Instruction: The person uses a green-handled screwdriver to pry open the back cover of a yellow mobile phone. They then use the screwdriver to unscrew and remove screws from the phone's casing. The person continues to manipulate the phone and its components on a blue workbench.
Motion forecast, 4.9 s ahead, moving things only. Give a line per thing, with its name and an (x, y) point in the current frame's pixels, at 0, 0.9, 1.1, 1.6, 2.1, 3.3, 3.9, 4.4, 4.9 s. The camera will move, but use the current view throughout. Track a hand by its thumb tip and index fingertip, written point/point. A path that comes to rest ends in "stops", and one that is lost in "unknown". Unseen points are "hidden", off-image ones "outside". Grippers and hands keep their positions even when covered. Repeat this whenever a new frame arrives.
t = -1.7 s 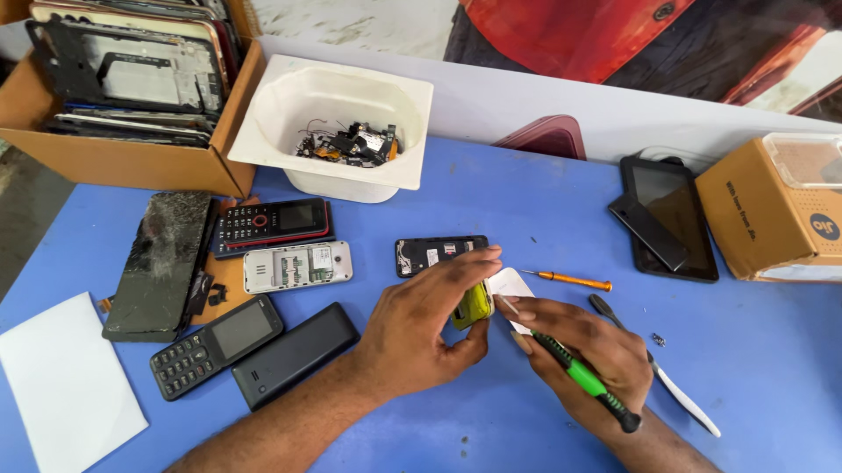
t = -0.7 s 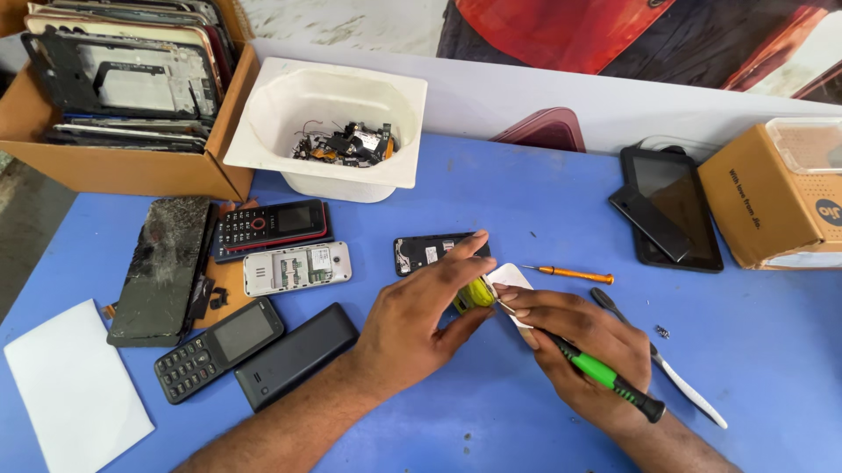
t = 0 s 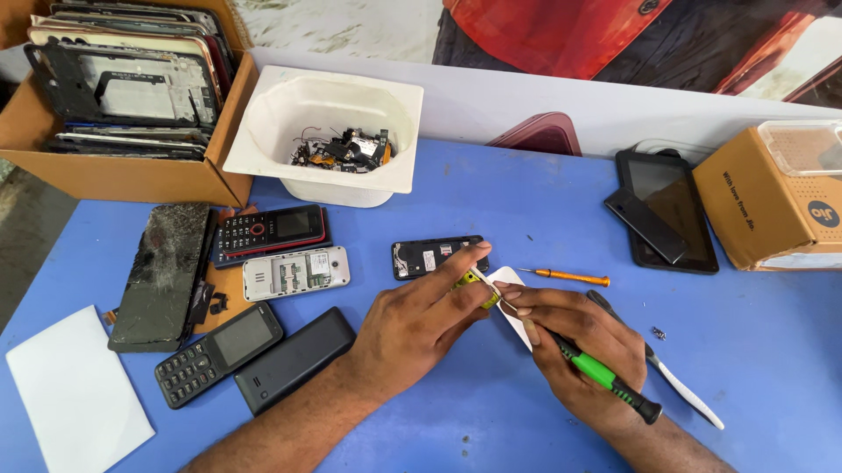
yellow and white keypad phone: (479, 286) (487, 287) (483, 290) (499, 286) (523, 281) (526, 285) (526, 287) (529, 287) (541, 286)
green-handled screwdriver: (587, 364) (581, 385) (599, 356) (565, 310) (577, 295) (573, 296) (574, 299) (570, 301) (579, 307)
left hand: (490, 315)/(483, 291) (487, 329)/(476, 309) (484, 323)/(471, 288) (474, 301)/(472, 274) (506, 346)/(489, 322) (492, 344)/(503, 310) (489, 349)/(504, 314) (489, 337)/(502, 311) (491, 334)/(503, 304)
right hand: (526, 318)/(531, 308) (524, 335)/(531, 318) (539, 337)/(548, 286) (514, 306)/(524, 266) (541, 284)/(534, 250) (529, 298)/(553, 233) (530, 299)/(550, 237) (522, 308)/(552, 244) (526, 304)/(569, 247)

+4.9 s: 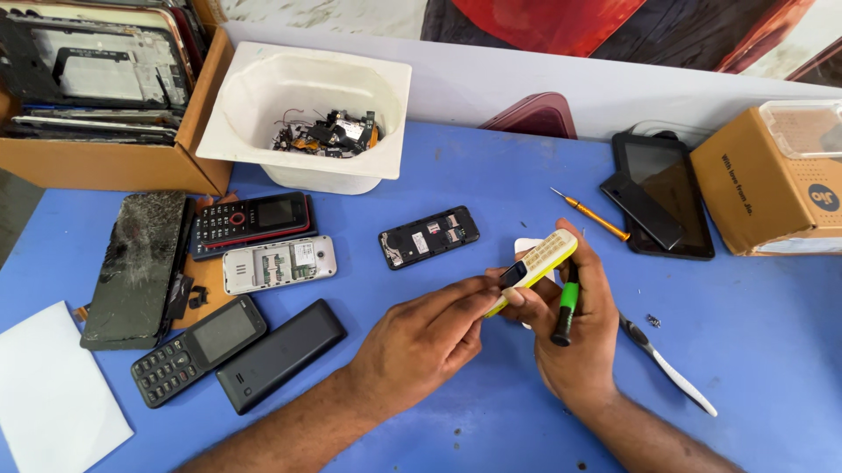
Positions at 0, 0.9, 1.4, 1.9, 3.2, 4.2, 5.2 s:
yellow and white keypad phone: (530, 271) (506, 272) (507, 272) (505, 274) (489, 285) (488, 285) (444, 258)
green-handled screwdriver: (570, 292) (549, 287) (551, 286) (550, 287) (531, 296) (531, 296) (538, 310)
left hand: (479, 322)/(491, 292) (467, 323)/(490, 273) (466, 330)/(493, 276) (466, 327)/(487, 282) (462, 345)/(487, 240) (463, 343)/(488, 243) (447, 310)/(422, 182)
right hand: (515, 290)/(559, 229) (500, 288)/(533, 226) (502, 288)/(533, 226) (501, 288)/(532, 225) (481, 311)/(507, 229) (482, 313)/(503, 233) (522, 312)/(510, 244)

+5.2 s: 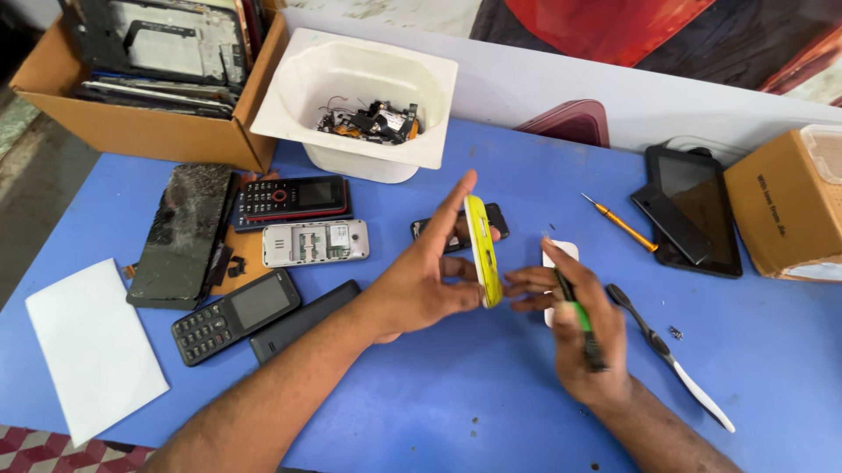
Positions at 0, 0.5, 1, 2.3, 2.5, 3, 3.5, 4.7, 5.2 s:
yellow and white keypad phone: (483, 251) (465, 234) (463, 234) (464, 238) (467, 238) (460, 226) (459, 227) (454, 231) (451, 234)
green-handled screwdriver: (574, 309) (563, 349) (565, 348) (558, 349) (567, 334) (564, 348) (554, 340) (546, 330) (555, 324)
left hand: (481, 302)/(468, 175) (471, 265)/(440, 176) (473, 252)/(438, 183) (477, 252)/(448, 193) (473, 246)/(449, 193) (475, 249)/(440, 176) (475, 251)/(439, 173) (476, 258)/(435, 177) (476, 258)/(437, 192)
right hand: (559, 309)/(550, 243) (537, 319)/(517, 299) (538, 320)/(520, 303) (519, 311)/(510, 292) (531, 307)/(515, 288) (531, 313)/(532, 301) (520, 310)/(516, 293) (509, 311)/(497, 282) (521, 297)/(523, 292)

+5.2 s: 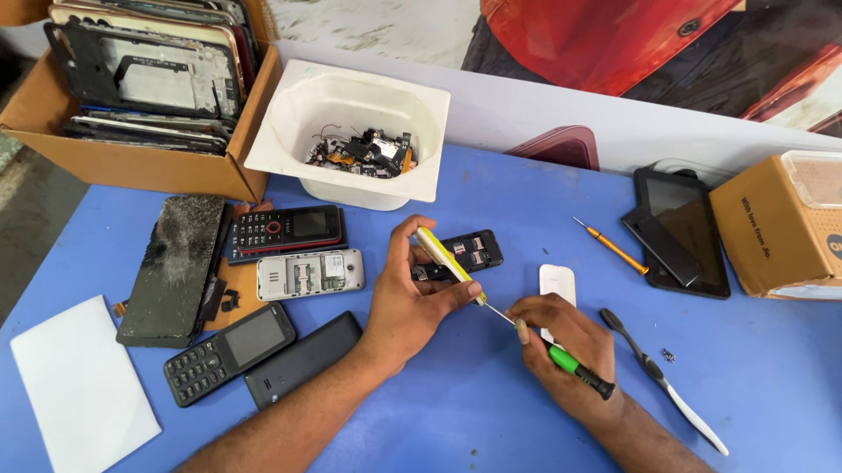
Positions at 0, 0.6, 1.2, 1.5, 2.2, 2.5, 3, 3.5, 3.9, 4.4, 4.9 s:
green-handled screwdriver: (555, 353) (558, 351) (564, 358) (575, 324) (549, 355) (544, 352) (545, 351) (544, 351) (542, 347) (542, 348) (551, 351)
left hand: (475, 287)/(435, 222) (475, 289)/(436, 223) (465, 272)/(426, 205) (464, 260)/(430, 211) (473, 280)/(442, 213) (470, 272)/(436, 212) (473, 276)/(438, 216) (477, 283)/(433, 213) (471, 276)/(424, 206) (473, 273)/(428, 215) (473, 280)/(424, 205)
right hand: (521, 327)/(522, 321) (524, 325)/(513, 330) (514, 345)/(522, 327) (565, 393)/(531, 276) (518, 342)/(511, 316) (519, 343)/(508, 318) (519, 339)/(510, 317) (521, 340)/(508, 315) (524, 339)/(508, 310) (519, 337)/(508, 313) (516, 340)/(504, 313)

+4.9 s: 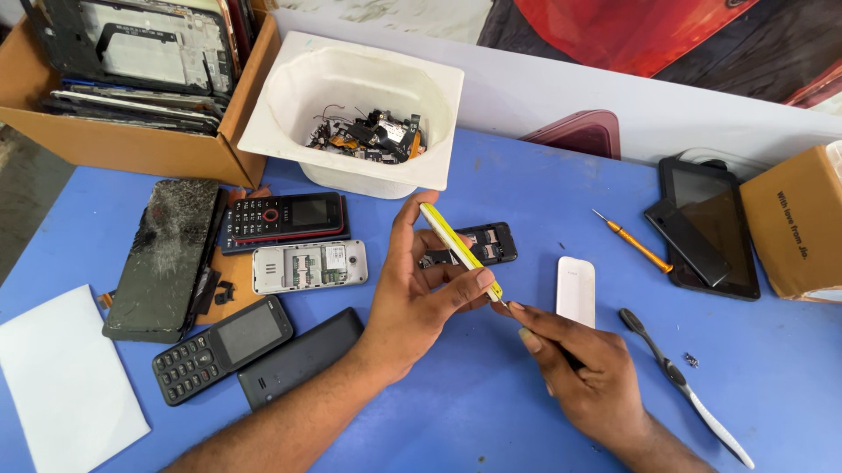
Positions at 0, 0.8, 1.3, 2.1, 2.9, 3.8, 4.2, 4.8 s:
left hand: (483, 277)/(431, 193) (478, 278)/(429, 200) (476, 277)/(431, 205) (480, 278)/(443, 210) stops
right hand: (525, 339)/(513, 310) (523, 340)/(510, 308) (518, 340)/(509, 312) (521, 342)/(510, 314) (517, 336)/(503, 313) (508, 333)/(514, 323) (514, 336)/(511, 316) (520, 340)/(522, 318)

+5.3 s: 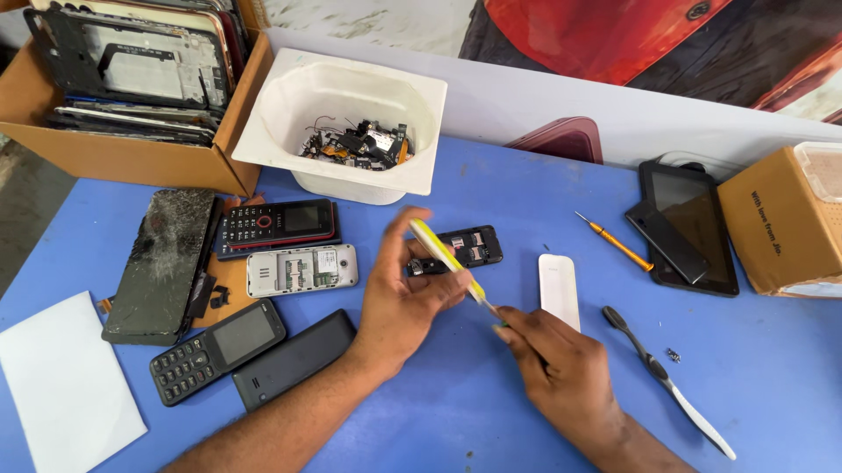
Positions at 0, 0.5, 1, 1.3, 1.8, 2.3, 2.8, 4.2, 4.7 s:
left hand: (463, 278)/(427, 214) (459, 271)/(423, 214) (457, 269)/(424, 212) (453, 263)/(423, 214) (439, 248)/(426, 217) (441, 248)/(429, 219) (440, 251)/(429, 218) (438, 251)/(430, 219) (430, 243)/(422, 215)

